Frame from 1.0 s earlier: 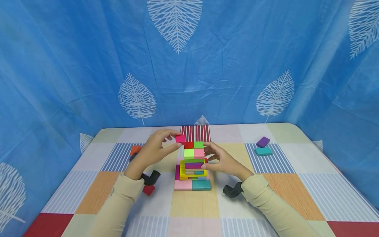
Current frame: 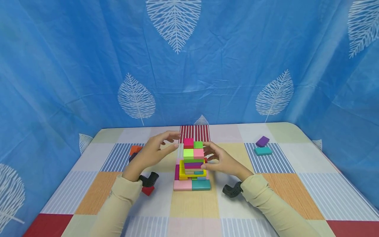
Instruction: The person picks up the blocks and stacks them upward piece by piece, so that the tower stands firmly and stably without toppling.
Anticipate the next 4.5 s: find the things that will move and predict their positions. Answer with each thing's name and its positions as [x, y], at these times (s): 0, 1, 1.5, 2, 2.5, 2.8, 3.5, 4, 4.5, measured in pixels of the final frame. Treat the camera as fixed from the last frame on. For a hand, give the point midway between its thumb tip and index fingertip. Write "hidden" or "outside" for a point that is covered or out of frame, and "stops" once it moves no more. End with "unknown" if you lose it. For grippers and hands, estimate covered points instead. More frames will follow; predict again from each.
pink square block: [138, 164] [138, 164] [140, 166] [149, 167] [164, 146] [179, 135] [199, 143] stops
left hand: [180, 141] [137, 162] [141, 167] [150, 171] [163, 148] [179, 138] [199, 146] [192, 140] [162, 161]

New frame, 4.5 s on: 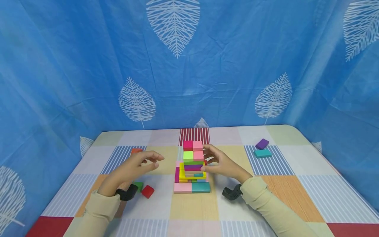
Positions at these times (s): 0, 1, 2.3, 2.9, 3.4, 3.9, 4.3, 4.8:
green square block: [139, 186] [148, 169] [188, 154] stops
red square block: [148, 192] [148, 192] [148, 192] [148, 192] [148, 192] [147, 191] [157, 167] [182, 147]
left hand: [162, 163] [150, 173] [189, 156] [176, 155] [156, 178] [147, 194] [159, 170] [183, 150]

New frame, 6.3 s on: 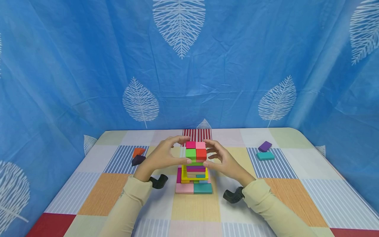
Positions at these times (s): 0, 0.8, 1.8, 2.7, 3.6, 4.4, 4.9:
teal rectangular block: [265, 155] [265, 155] [256, 154] [214, 140] [195, 142] stops
right hand: [204, 151] [243, 136] [263, 155] [223, 141] [205, 141] [266, 134] [271, 146]

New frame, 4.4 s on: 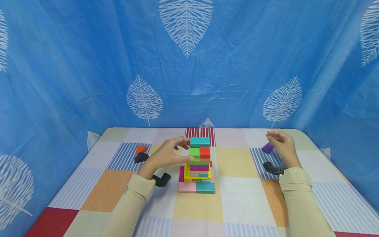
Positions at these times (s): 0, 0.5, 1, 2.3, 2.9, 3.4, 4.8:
purple rectangular block: [268, 147] [268, 148] [250, 155] [203, 149] stops
orange triangular block: [141, 149] [141, 149] [141, 149] [141, 149] [141, 149] [141, 149] [148, 137]
left hand: [193, 151] [193, 151] [194, 151] [194, 150] [194, 148] [187, 141] [147, 138]
right hand: [270, 135] [275, 147] [258, 156] [213, 152] [209, 148] [211, 144] [207, 156]

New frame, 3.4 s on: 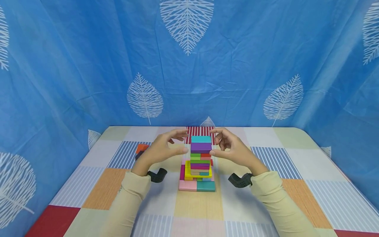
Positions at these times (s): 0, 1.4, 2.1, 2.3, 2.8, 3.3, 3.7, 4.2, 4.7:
orange triangular block: [142, 148] [148, 136] [191, 131] [196, 134] [201, 135] stops
dark purple triangular block: [139, 155] [139, 155] [139, 155] [139, 155] [139, 155] [139, 155] [139, 155] [143, 156] [154, 139]
left hand: [188, 140] [148, 137] [191, 130] [196, 132] [203, 135] [194, 131] [161, 136] [142, 153] [152, 139]
right hand: [212, 143] [208, 155] stops

